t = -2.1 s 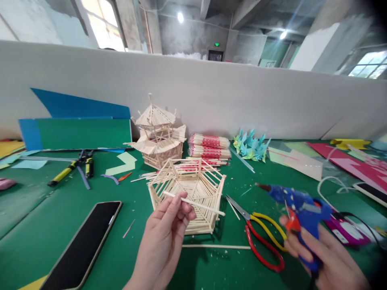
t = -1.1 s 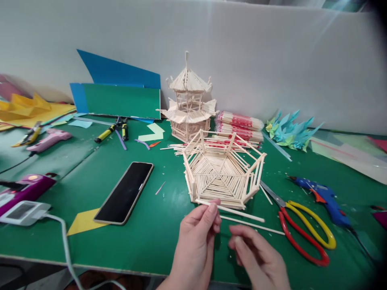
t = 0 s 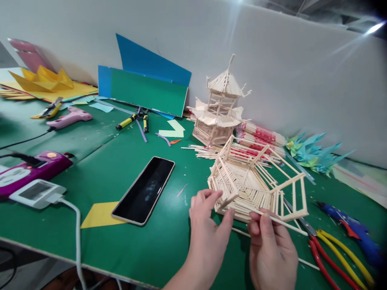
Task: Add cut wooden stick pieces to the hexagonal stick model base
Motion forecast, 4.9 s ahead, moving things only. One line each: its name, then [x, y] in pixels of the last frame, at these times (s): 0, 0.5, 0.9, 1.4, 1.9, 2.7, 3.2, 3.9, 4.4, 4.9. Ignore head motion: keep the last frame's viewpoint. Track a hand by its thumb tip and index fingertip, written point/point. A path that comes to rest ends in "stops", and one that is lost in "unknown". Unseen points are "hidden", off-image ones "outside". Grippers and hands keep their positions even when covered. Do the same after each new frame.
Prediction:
short cut wooden stick: [271, 217] [269, 215] [269, 215] [267, 210] [267, 210] [266, 212] [265, 208] [267, 207] [268, 206] [264, 205]
left hand: [228, 208]/[226, 194] [229, 202]/[231, 197] [230, 203]/[232, 199] [247, 225]/[236, 219] [270, 221]/[254, 219] [261, 202]/[258, 204] [272, 207]/[260, 202] [274, 205]/[268, 207] [275, 204]/[267, 204] [266, 204]/[262, 203]
right hand: [264, 214]/[260, 212] [262, 212]/[258, 210] [261, 213]/[256, 210] [264, 208]/[255, 207] [262, 208]/[255, 206] [266, 213]/[258, 210] [271, 208]/[259, 210] [316, 222]/[311, 205] [305, 215]/[299, 208] [303, 216]/[298, 211]

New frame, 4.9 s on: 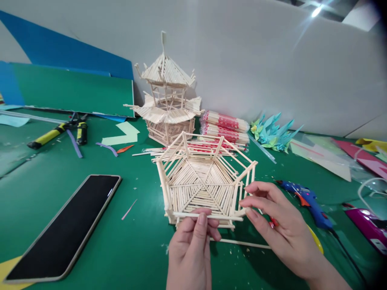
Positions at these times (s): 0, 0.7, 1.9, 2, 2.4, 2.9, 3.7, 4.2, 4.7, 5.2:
short cut wooden stick: [208, 216] [208, 215] [208, 215] [206, 215] [208, 217] [211, 217] [199, 213] [199, 212] [205, 218] [207, 224]
left hand: [208, 215]/[209, 212] [207, 212]/[207, 211] [208, 213]/[210, 210] [208, 213]/[210, 211] [206, 213]/[213, 214] [208, 213]/[215, 214] [190, 210]/[219, 222] [199, 213]/[218, 227] [211, 229]/[214, 223] [180, 242]/[181, 233]
right hand: [250, 215]/[244, 212] [252, 219]/[242, 208] [252, 221]/[243, 209] [252, 222]/[243, 210] [251, 221]/[243, 209] [252, 219]/[244, 209] [179, 216]/[176, 214] [180, 214]/[174, 216] [217, 222]/[211, 208] [226, 242]/[216, 233]

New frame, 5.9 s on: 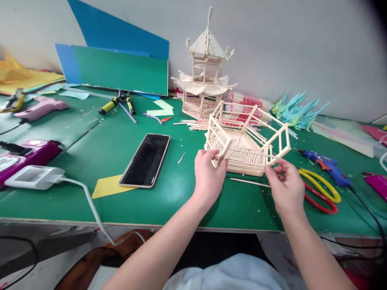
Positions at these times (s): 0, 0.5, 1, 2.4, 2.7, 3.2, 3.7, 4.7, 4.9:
short cut wooden stick: [249, 153] [250, 153] [248, 156] [249, 155] [249, 151] [235, 158] [239, 146] stops
left hand: [224, 160]/[221, 153] [223, 158]/[224, 154] [225, 156]/[227, 152] [224, 157]/[230, 157] [223, 157]/[218, 151] [272, 160]/[277, 152] [273, 154]/[275, 152] [275, 153]/[274, 153] [271, 154]/[273, 153]
right hand: [265, 166]/[274, 161] [269, 170]/[272, 166] [234, 148]/[235, 160] [233, 149]/[235, 158] [240, 153]/[237, 160] [285, 161]/[283, 157] [280, 157]/[272, 155] stops

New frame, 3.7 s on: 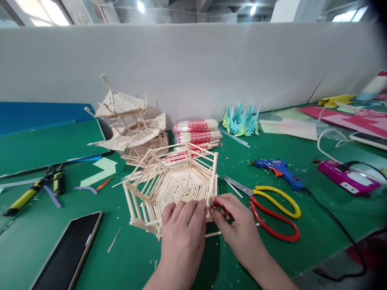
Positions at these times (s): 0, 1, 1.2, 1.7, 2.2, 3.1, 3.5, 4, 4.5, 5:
short cut wooden stick: [155, 225] [154, 225] [154, 225] [149, 226] [177, 220] [177, 220] [177, 220] [152, 224] stops
left hand: [202, 211]/[208, 203] [203, 210]/[207, 205] [202, 210]/[207, 204] [199, 221]/[200, 206] [149, 262]/[130, 240] [155, 247]/[142, 227] [183, 236]/[184, 219] [196, 213]/[204, 204] stops
right hand: [214, 209]/[208, 206] [215, 208]/[209, 209] [215, 208]/[209, 209] [216, 213]/[210, 204] [213, 237]/[216, 207] [215, 232]/[211, 206] [211, 219]/[211, 204] [213, 210]/[208, 205] stops

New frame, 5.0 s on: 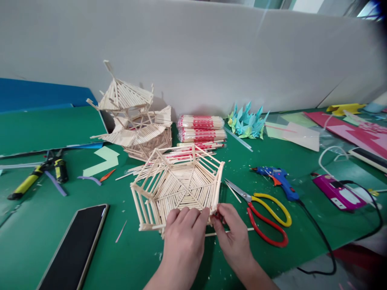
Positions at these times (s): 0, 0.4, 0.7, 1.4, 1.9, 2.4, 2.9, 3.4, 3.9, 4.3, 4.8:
short cut wooden stick: [160, 226] [160, 226] [159, 226] [160, 226] [160, 226] [160, 226] [161, 226] [185, 224] stops
left hand: [202, 221]/[209, 209] [203, 221]/[209, 210] [203, 219]/[209, 210] [203, 220]/[209, 214] [203, 220]/[209, 213] [202, 220]/[209, 214] [203, 219]/[209, 213] [180, 253]/[188, 244] [160, 248]/[143, 229] [161, 248]/[149, 230] [174, 261]/[177, 249]
right hand: [216, 218]/[211, 213] [216, 217]/[211, 213] [215, 218]/[212, 214] [219, 222]/[214, 213] [217, 218]/[214, 213] [217, 217]/[214, 213] [217, 218]/[213, 214] [220, 225]/[222, 214] [216, 231]/[213, 216] [218, 229]/[214, 216] [248, 211]/[245, 204]

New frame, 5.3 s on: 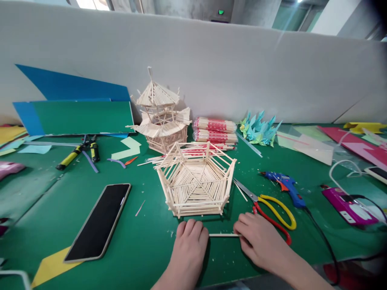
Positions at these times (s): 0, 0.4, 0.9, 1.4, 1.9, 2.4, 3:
long wooden stick: [223, 235] [215, 227] [211, 217] [221, 204] [219, 205] [218, 203] [215, 199]
left hand: [202, 235]/[206, 237] [184, 234]/[178, 221] [197, 216]/[205, 216] [197, 202]/[205, 206] [186, 221]/[189, 225] [167, 206]/[174, 200] [167, 203]/[174, 201]
right hand: [244, 234]/[239, 240] [249, 231]/[242, 234] [237, 220]/[233, 217] [242, 201]/[238, 197] [240, 200]/[237, 200] [239, 198]/[236, 198] [239, 194]/[234, 196]

